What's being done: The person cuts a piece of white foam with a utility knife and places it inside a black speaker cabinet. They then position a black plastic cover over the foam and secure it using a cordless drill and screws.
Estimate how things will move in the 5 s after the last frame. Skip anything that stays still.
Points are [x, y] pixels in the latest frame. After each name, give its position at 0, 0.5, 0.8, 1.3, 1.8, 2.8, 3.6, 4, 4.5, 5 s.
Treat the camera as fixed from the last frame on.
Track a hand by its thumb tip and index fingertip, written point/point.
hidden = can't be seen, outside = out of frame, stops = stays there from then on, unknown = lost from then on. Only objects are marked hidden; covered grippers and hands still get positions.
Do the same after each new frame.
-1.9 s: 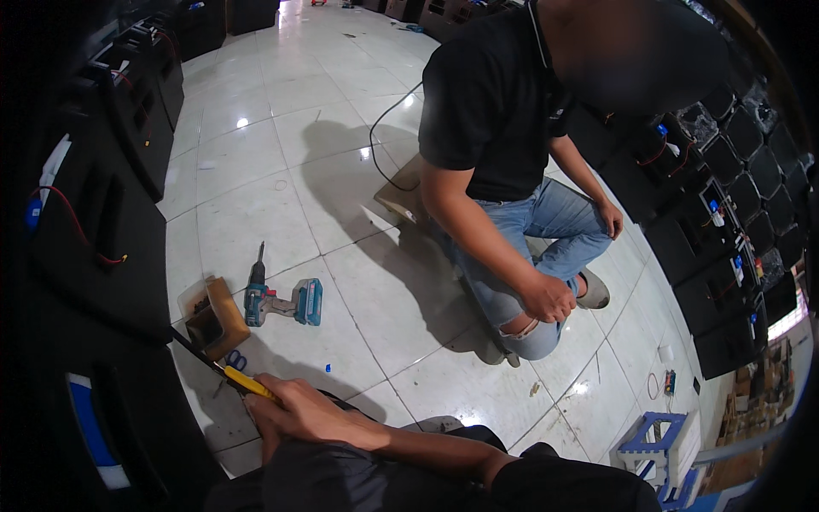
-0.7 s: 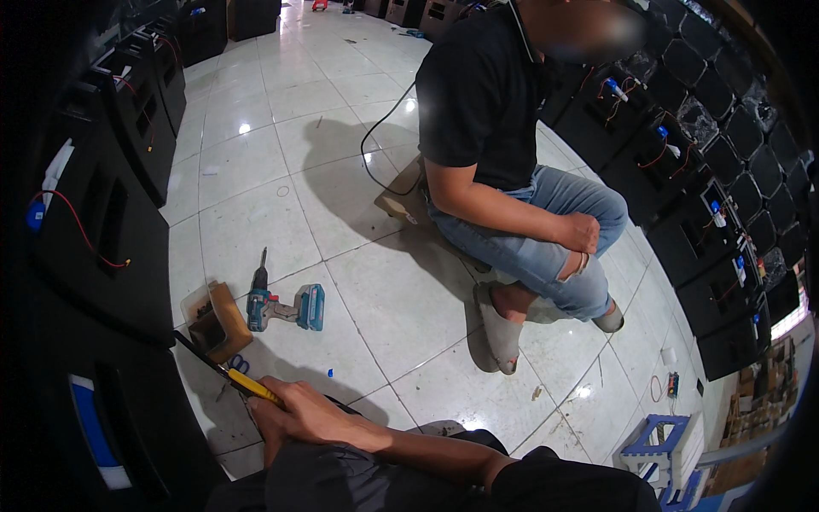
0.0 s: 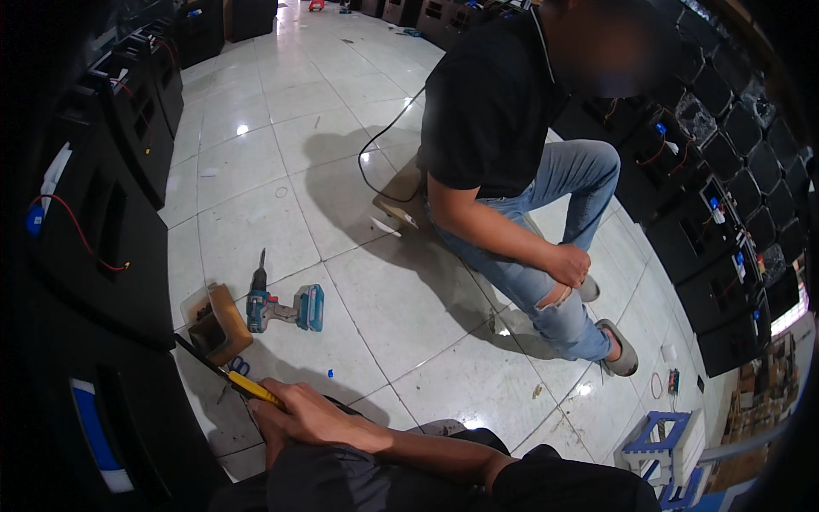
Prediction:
yellow utility knife: [242, 381] [244, 381] [240, 382] [255, 379] [294, 360] [330, 365] [318, 372] stops
small white foam piece: hidden hidden hidden [262, 393] [268, 389] [307, 367] [285, 364] stops
left hand: [288, 387]/[251, 376] [288, 388]/[251, 377] [285, 393]/[248, 383] [290, 395]/[252, 382] [292, 391]/[251, 379] [310, 368]/[279, 357] [301, 375]/[265, 357] stops
right hand: [256, 403]/[263, 399] [257, 404]/[264, 399] [256, 406]/[263, 402] [265, 398]/[272, 397] [303, 381]/[309, 379] [340, 378]/[341, 370] [329, 385]/[330, 372] stops

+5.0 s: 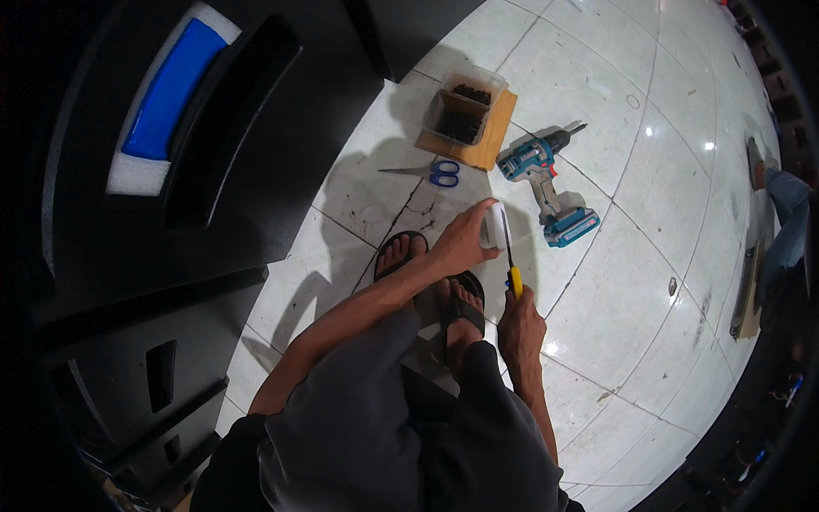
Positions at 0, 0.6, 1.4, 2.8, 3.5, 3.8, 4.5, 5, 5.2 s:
yellow utility knife: [516, 275] [514, 265] [514, 262] [517, 263] [509, 241] [507, 242] [510, 254] [513, 266] [515, 270]
small white foam piece: [496, 227] [498, 228] [500, 228] [502, 223] [493, 224] [496, 242] [499, 247] stops
left hand: [496, 251]/[492, 200] [495, 252]/[490, 203] [496, 251]/[490, 203] [505, 250]/[490, 205] [473, 241]/[473, 190] [490, 218]/[514, 211] [500, 219]/[500, 223] stops
right hand: [507, 296]/[520, 291] [506, 286]/[518, 283] [506, 284]/[518, 287] [508, 283]/[520, 288] [504, 260]/[515, 266] [504, 262]/[515, 268] [508, 272]/[519, 280] [511, 287]/[522, 292] [512, 291]/[523, 296]

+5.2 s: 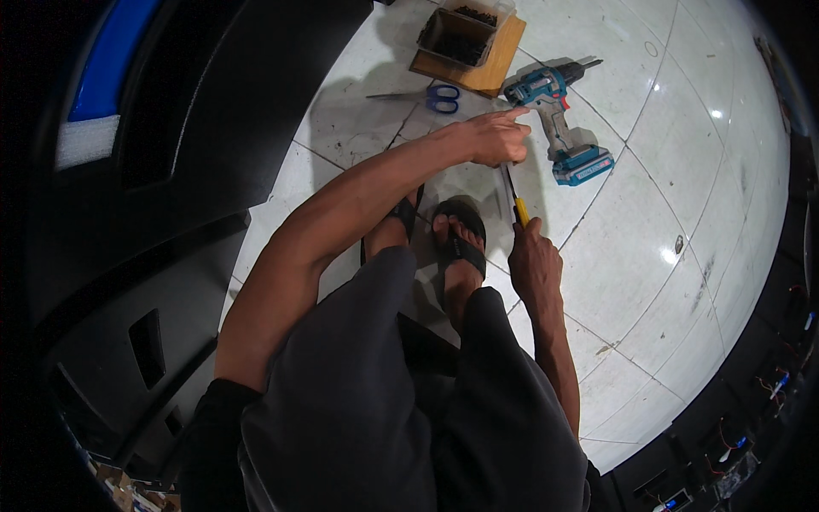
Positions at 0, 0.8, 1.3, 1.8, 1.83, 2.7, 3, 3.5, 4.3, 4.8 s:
yellow utility knife: [521, 207] [526, 234] [532, 248] [532, 260] [532, 261] [523, 259] [515, 262] [508, 258] [513, 258] [519, 267]
small white foam piece: [504, 186] [508, 192] [510, 193] [510, 192] [509, 192] [509, 194] [505, 195] [499, 194] [499, 194] [506, 215]
left hand: [501, 154]/[506, 158] [505, 155]/[510, 160] [506, 154]/[510, 159] [507, 154]/[509, 159] [507, 155]/[508, 159] [503, 157]/[501, 159] [499, 156]/[501, 160] [494, 154]/[500, 158] [493, 153]/[499, 159] [504, 189]/[510, 195]
right hand: [518, 230]/[529, 237] [525, 257]/[535, 264] [529, 267]/[540, 274] [531, 282]/[540, 286] [530, 282]/[540, 286] [516, 279]/[525, 283] [511, 279]/[521, 282] [501, 276]/[511, 279] [507, 276]/[518, 281] [513, 286]/[523, 292]

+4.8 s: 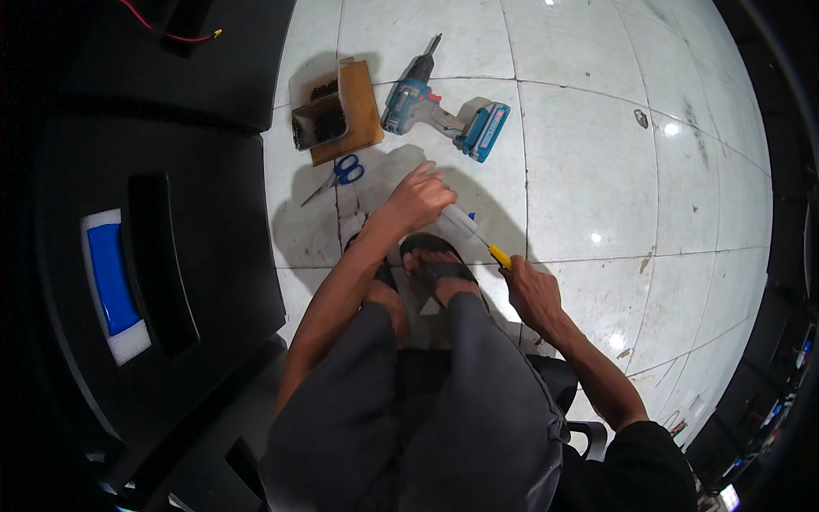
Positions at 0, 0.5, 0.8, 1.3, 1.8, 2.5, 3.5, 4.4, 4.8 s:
yellow utility knife: [498, 253] [508, 263] [492, 249] [478, 237] [475, 237] [485, 243] [482, 235] [481, 234] [469, 230]
small white foam piece: [457, 220] [453, 219] [450, 217] [442, 206] [444, 203] [445, 202] [441, 200] [440, 202] [426, 193]
left hand: [440, 201]/[448, 202] [443, 228]/[457, 214] [443, 231]/[455, 216] [435, 226]/[445, 210] [438, 224]/[447, 209] [440, 220]/[448, 207] [438, 221]/[446, 207] [433, 220]/[443, 196] [425, 218]/[432, 192]
right hand: [503, 273]/[517, 271] [514, 284]/[528, 277] [499, 272]/[514, 267] [487, 260]/[502, 257] [484, 259]/[500, 256] [491, 265]/[505, 261] [489, 255]/[502, 250] [487, 254]/[500, 250] [479, 253]/[494, 251]

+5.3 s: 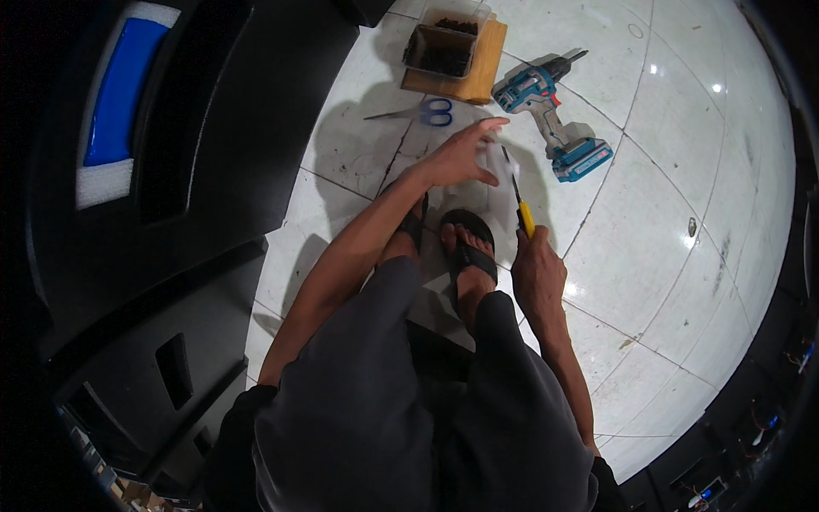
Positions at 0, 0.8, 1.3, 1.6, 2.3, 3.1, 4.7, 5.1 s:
yellow utility knife: [526, 214] [508, 205] [509, 218] [509, 224] [513, 227] [517, 240] [517, 256] [516, 260]
small white foam piece: [499, 169] [496, 199] [495, 201] [494, 204] [500, 215] [499, 220] [503, 240] [499, 235]
left hand: [495, 184]/[514, 138] [486, 189]/[502, 191] [490, 183]/[503, 188] [492, 183]/[497, 188] [496, 200]/[498, 198] [502, 196]/[496, 196] [508, 218]/[498, 217] [503, 213]/[494, 212]
right hand: [519, 236]/[532, 243] [508, 226]/[522, 233] [508, 240]/[522, 246] [507, 245]/[520, 252] [511, 248]/[521, 256] [517, 263]/[529, 270] [515, 280]/[527, 286] [513, 280]/[526, 288]

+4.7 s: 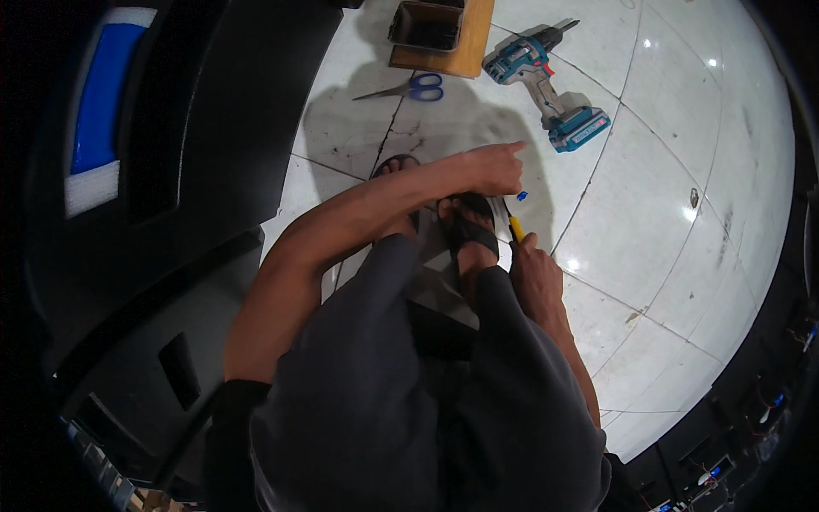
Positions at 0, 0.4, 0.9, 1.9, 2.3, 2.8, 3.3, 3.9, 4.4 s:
yellow utility knife: [514, 225] [513, 229] [515, 234] [516, 243] [515, 251] [513, 255] [530, 268] [515, 238] [510, 222]
small white foam piece: [499, 210] [495, 205] [496, 207] [494, 204] [493, 206] [490, 206] [494, 192] [490, 192] [489, 183]
left hand: [503, 187]/[492, 187] [498, 182]/[489, 182] [498, 183]/[489, 183] [488, 182]/[485, 184] [484, 183]/[485, 187] [480, 183]/[485, 187] [476, 188]/[497, 185] [479, 197]/[507, 184] [472, 180]/[495, 177]
right hand: [515, 249]/[526, 255] [513, 250]/[526, 257] [514, 256]/[526, 262] [516, 266]/[529, 270] [514, 270]/[526, 276] [512, 272]/[524, 278] [526, 286]/[539, 285] [513, 255]/[526, 249] [512, 243]/[524, 244]

